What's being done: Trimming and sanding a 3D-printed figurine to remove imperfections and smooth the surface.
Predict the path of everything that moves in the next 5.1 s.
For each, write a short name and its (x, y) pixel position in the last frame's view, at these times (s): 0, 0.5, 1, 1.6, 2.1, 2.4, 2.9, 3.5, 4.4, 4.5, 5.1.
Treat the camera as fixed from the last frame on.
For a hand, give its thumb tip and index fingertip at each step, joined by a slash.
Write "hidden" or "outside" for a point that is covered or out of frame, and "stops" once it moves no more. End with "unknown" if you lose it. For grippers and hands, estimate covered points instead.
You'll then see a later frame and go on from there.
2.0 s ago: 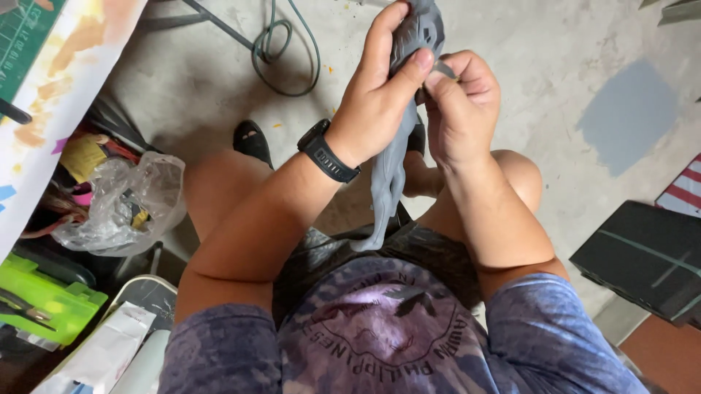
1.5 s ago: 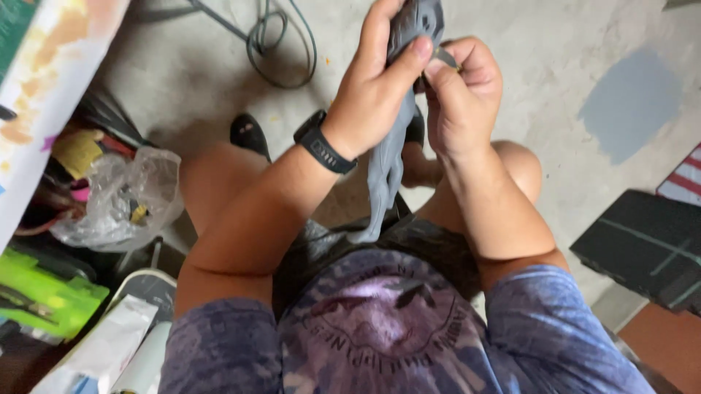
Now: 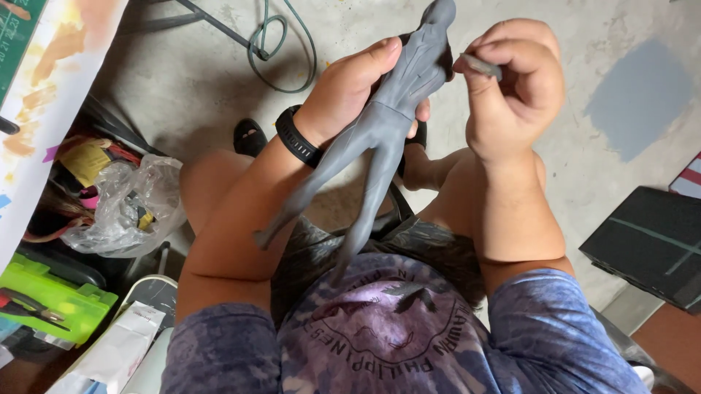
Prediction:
small gray sanding sponge: (481, 66) (423, 95) (422, 97) (423, 87) (420, 94) (421, 88) (423, 90) (419, 93) (424, 85) (420, 93) (420, 91)
left hand: (396, 40)/(432, 75) (411, 55)/(421, 69) (409, 59)/(415, 69) (406, 57)/(412, 64) (407, 55)/(412, 63) (406, 56)/(414, 62) (401, 47)/(416, 68) (399, 47)/(411, 57) (404, 52)/(414, 61) stops
right hand: (469, 55)/(483, 56) (446, 98)/(434, 95) (438, 96)/(428, 98) (436, 97)/(425, 92) (436, 93)/(427, 90) (439, 92)/(429, 88) (449, 98)/(436, 91) (436, 94)/(424, 90) (443, 88)/(430, 89) (439, 91)/(429, 92) (438, 92)/(424, 92)

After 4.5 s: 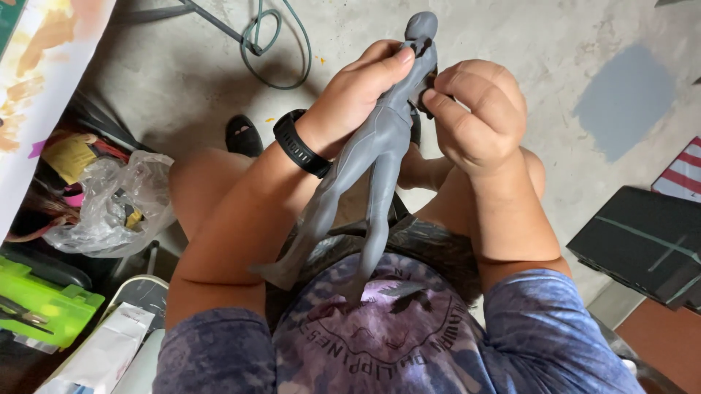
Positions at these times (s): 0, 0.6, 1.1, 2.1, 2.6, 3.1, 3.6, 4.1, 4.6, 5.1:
gray 3D-printed figurine: (389, 127) (387, 127) (389, 118) (405, 108) (407, 112) (410, 111) (408, 119) (409, 118) (407, 111) (407, 124)
small gray sanding sponge: (425, 94) (425, 93) (522, 55) (489, 59) (479, 61) (474, 63) (459, 69) (448, 66) (440, 63) (443, 72)
left hand: (407, 54)/(416, 61) (406, 56)/(413, 61) (397, 43)/(424, 66) (395, 38)/(424, 7) (396, 48)/(418, 5) (405, 53)/(421, 2) (417, 59)/(426, 14) (416, 58)/(420, 13) (408, 56)/(411, 11) (412, 60)/(415, 18)
right hand: (444, 93)/(433, 93) (443, 94)/(428, 93) (508, 55)/(527, 54) (493, 55)/(492, 43) (486, 56)/(488, 52) (478, 56)/(483, 56) (449, 62)/(465, 69) (449, 57)/(467, 67) (445, 57)/(458, 68) (460, 44)/(467, 62)

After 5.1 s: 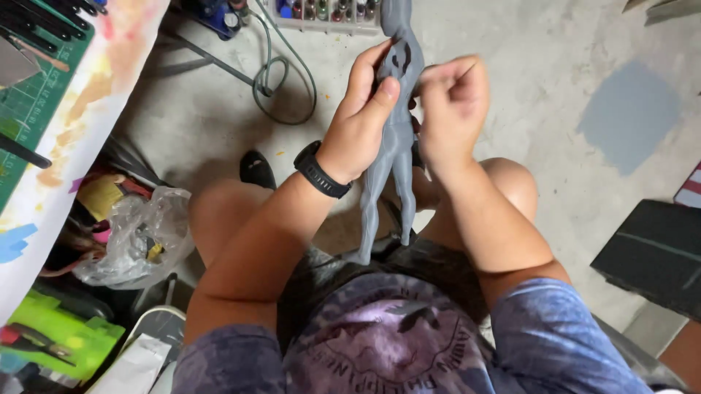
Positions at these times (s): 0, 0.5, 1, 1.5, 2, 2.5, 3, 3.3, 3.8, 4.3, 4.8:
gray 3D-printed figurine: (396, 134) (398, 120) (403, 124) (405, 127) (401, 120) (396, 120) (402, 120) (398, 121) (394, 121) (399, 122) (390, 116)
small gray sanding sponge: (425, 83) (473, 56) (446, 75) (440, 59) (451, 75) (429, 86) (471, 54) (443, 79) (422, 85) (433, 79) (419, 79)
left hand: (394, 74)/(395, 37) (385, 60)/(419, 52) (392, 69)/(402, 32) (395, 70)/(398, 32) (387, 67)/(403, 20) (388, 71)/(396, 20) (393, 73)/(404, 25) (393, 77)/(396, 17) (389, 71)/(387, 20) (391, 67)/(392, 18) (383, 65)/(379, 18)
right hand: (437, 57)/(446, 72) (476, 50)/(483, 56) (436, 64)/(452, 71) (449, 44)/(457, 60) (452, 75)/(469, 71) (434, 76)/(451, 83) (471, 55)/(487, 62) (442, 73)/(457, 71) (419, 73)/(432, 81) (420, 73)/(436, 77) (404, 73)/(425, 79)

